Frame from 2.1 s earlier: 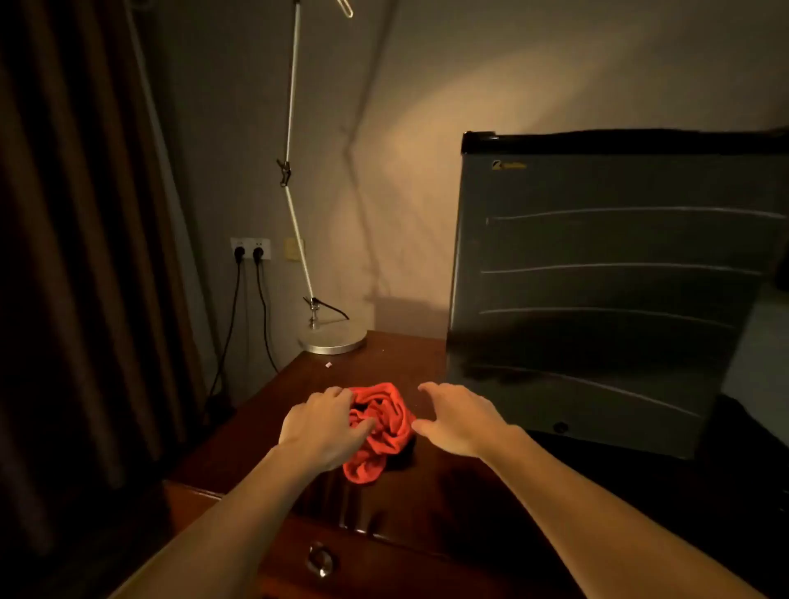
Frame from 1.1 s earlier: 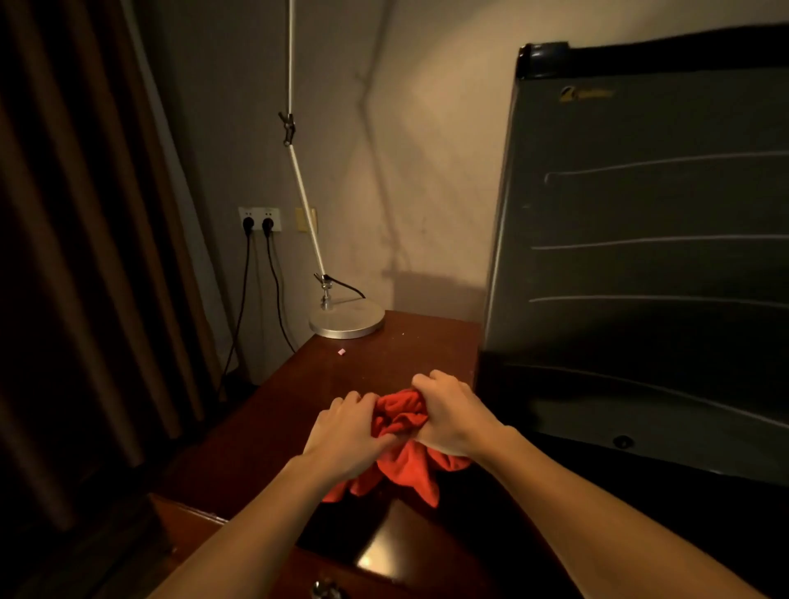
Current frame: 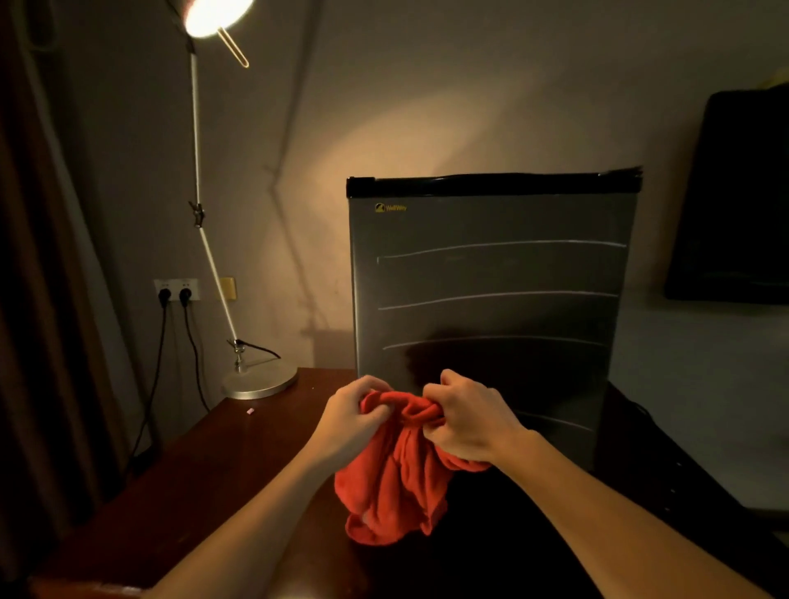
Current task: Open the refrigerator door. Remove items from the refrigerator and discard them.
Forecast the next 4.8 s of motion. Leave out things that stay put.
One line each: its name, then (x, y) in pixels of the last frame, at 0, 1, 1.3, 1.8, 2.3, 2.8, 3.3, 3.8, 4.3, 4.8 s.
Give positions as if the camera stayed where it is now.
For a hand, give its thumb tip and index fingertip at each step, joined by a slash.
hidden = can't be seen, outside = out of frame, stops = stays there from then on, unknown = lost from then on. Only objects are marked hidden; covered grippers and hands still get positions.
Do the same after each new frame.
red cloth: (397, 467) (395, 403) (406, 387) (319, 481) (279, 512) stops
mini fridge door: (491, 315) (491, 315) (491, 315) (491, 315) (491, 315) (497, 321) (504, 353) (610, 383) outside outside
left hand: (395, 409)/(395, 396) (385, 369)/(387, 353) (389, 361)/(380, 358) (324, 415)/(326, 401) (307, 445)/(305, 438) (315, 434)/(314, 427) (308, 490)/(307, 481) (395, 540)/(410, 522) (569, 564)/(565, 535) (690, 547)/(686, 500)
right hand: (422, 421)/(432, 409) (405, 369)/(412, 344) (432, 371)/(416, 321) (331, 420)/(322, 386) (361, 415)/(361, 402) (338, 420)/(342, 397) (328, 522)/(342, 485) (411, 589)/(407, 519) outside/(642, 531) outside

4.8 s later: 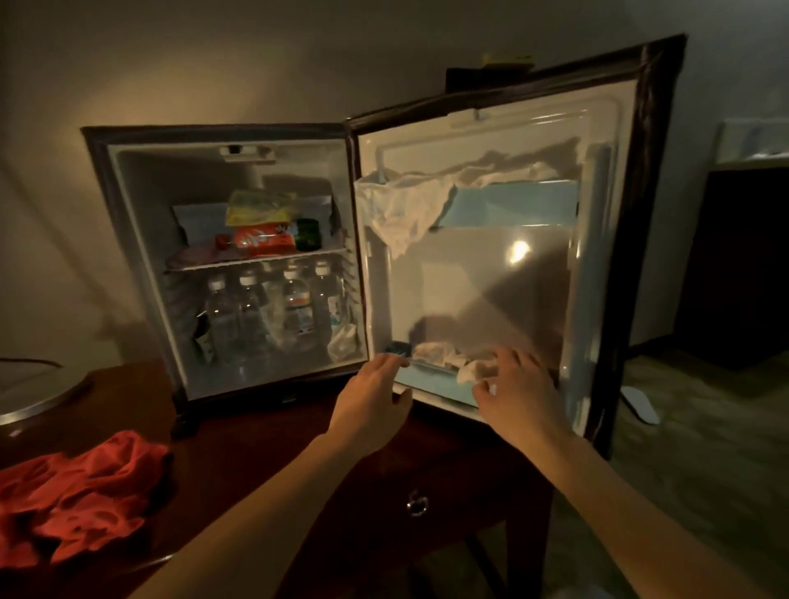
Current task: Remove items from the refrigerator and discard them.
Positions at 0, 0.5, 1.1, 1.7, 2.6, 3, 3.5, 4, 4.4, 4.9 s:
mini fridge door: (493, 253) (477, 251) stops
small crumpled white tissue: (436, 354) (473, 342) (480, 335) (503, 327) outside outside hidden hidden hidden hidden
small crumpled white tissue: (476, 371) (510, 344) (511, 338) (545, 328) outside outside outside hidden hidden hidden
left hand: (413, 388)/(412, 359) (461, 341)/(457, 344) (472, 341)/(459, 353) (484, 336)/(490, 317) (752, 563)/(750, 575) outside outside (749, 564)/(734, 551) (630, 452)/(623, 430) (468, 295)/(466, 270)
right hand: (479, 379)/(492, 353) (521, 344)/(512, 348) (512, 337)/(518, 343) (537, 336)/(537, 346) outside outside outside outside (670, 478)/(673, 435) (518, 282)/(526, 247)

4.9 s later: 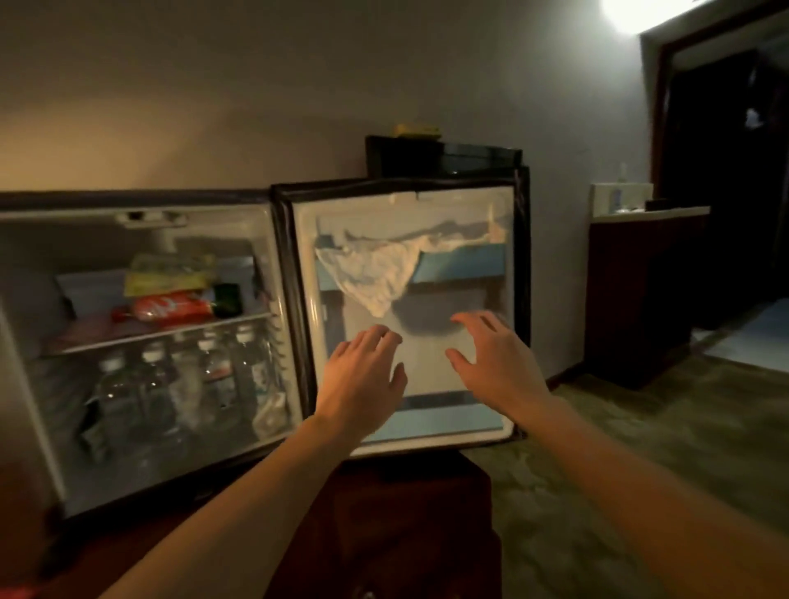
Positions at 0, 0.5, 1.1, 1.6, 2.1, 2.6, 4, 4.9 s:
large white tissue: (372, 272) (385, 276) (418, 337) (511, 465) (690, 576) outside hidden hidden
long white tissue: (462, 237) (441, 244) (486, 357) (615, 509) outside outside hidden hidden
left hand: (402, 366)/(399, 340) (374, 302)/(377, 249) (403, 318)/(395, 318) (496, 450)/(503, 440) (692, 581)/(678, 581) outside (578, 534)/(559, 510) (169, 494)/(155, 488)
right hand: (448, 349)/(453, 315) (448, 269)/(445, 235) (480, 314)/(490, 321) (592, 460)/(593, 444) outside outside (620, 560)/(614, 514) (246, 470)/(249, 430)

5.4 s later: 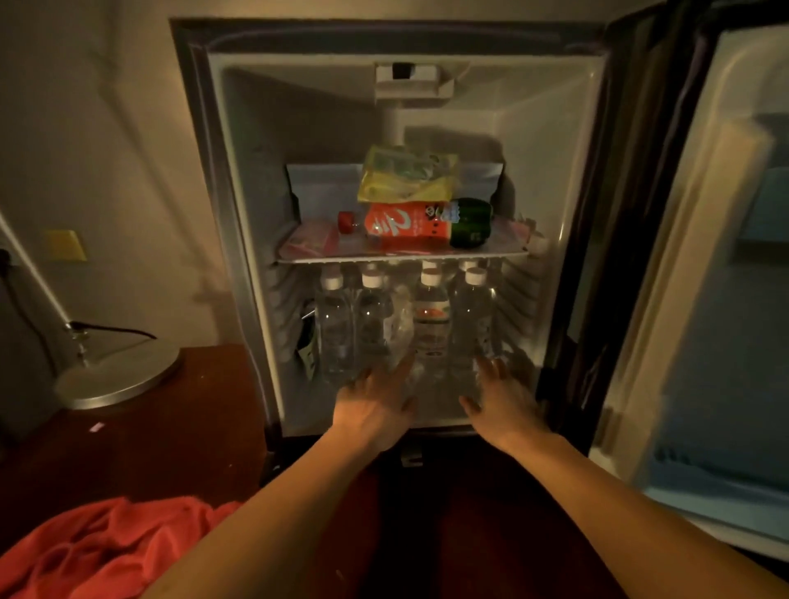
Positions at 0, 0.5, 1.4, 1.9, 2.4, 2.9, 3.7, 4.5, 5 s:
translucent crumpled plastic wrap: (401, 324) (396, 344) (419, 413) (624, 553) outside outside outside hidden hidden
white tissue wad: (508, 367) (478, 399) (527, 470) outside outside outside outside hidden hidden
left hand: (418, 395)/(417, 343) (401, 391)/(396, 389) (437, 468)/(407, 494) (620, 594)/(638, 588) outside outside outside outside outside
right hand: (461, 396)/(474, 352) (482, 399)/(473, 385) (527, 486)/(518, 457) outside outside outside outside outside outside

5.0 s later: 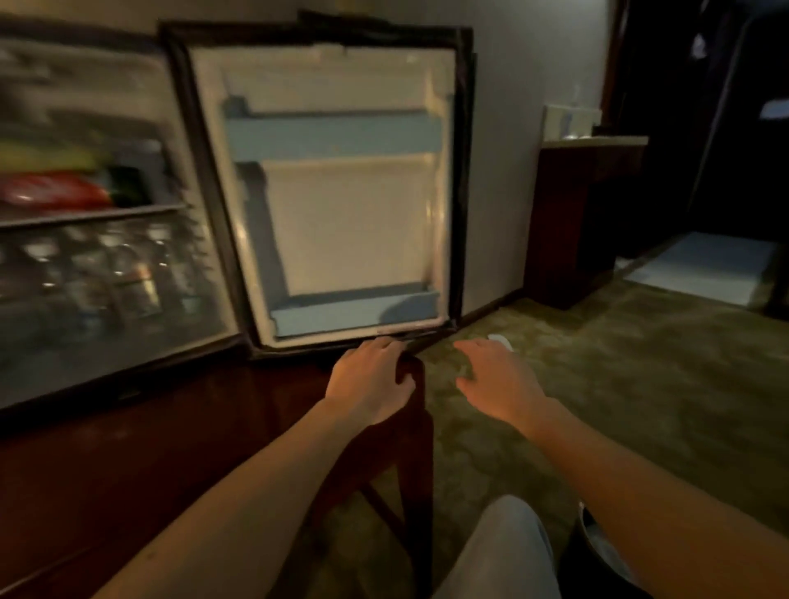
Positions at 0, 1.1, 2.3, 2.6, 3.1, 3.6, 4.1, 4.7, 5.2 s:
dark green and white sachet: (5, 331) (5, 331) outside outside (54, 348) (198, 370) (391, 333) (593, 407) (619, 456)
small clear wrapper: hidden hidden hidden hidden (127, 315) (244, 344) (431, 342) (631, 419) (665, 476)
left hand: (414, 372)/(408, 344) (44, 353)/(19, 334) (58, 331)/(32, 328) (48, 315)/(38, 328) (21, 361)/(15, 348) (167, 383)/(170, 367) (378, 344)/(381, 343) (578, 421)/(586, 418) (606, 464)/(611, 464)
right hand: (455, 372)/(453, 337) (108, 325)/(104, 301) (109, 305)/(107, 320) (109, 306)/(116, 323) (125, 325)/(140, 325) (250, 362)/(256, 357) (435, 336)/(443, 342) (632, 423)/(635, 428) (671, 483)/(669, 485)

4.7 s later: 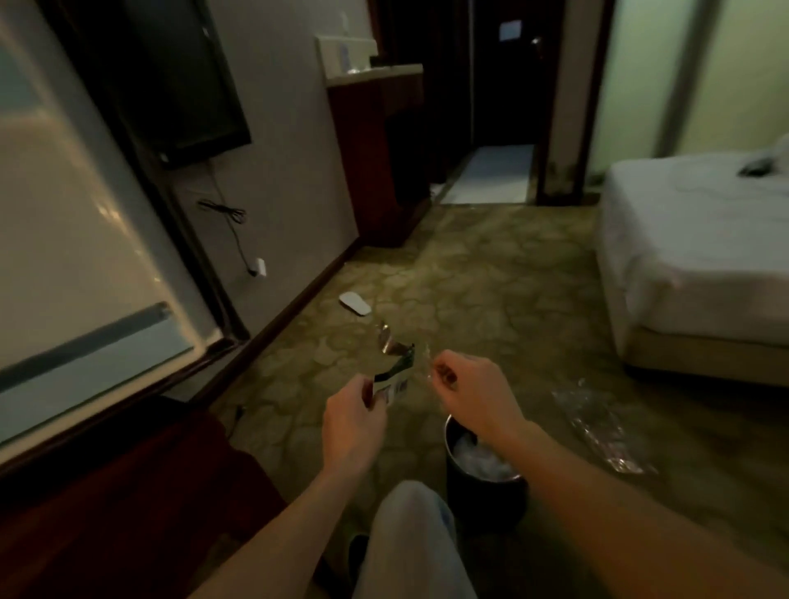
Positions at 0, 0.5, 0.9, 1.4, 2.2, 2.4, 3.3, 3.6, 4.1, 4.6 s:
dark green and white sachet: (393, 373) (444, 386) (463, 399) (472, 424) hidden hidden hidden hidden hidden hidden
small clear wrapper: (430, 368) (480, 388) (495, 403) (484, 416) hidden hidden hidden hidden hidden hidden
left hand: (385, 394)/(389, 389) (435, 400)/(439, 399) (455, 407)/(454, 404) (452, 413)/(448, 405) (263, 432)/(254, 412) (104, 448)/(99, 423) unknown
right hand: (432, 373)/(436, 377) (486, 393)/(485, 394) (498, 408)/(499, 412) (495, 423)/(494, 411) (298, 415)/(299, 379) (173, 415)/(174, 368) outside unknown

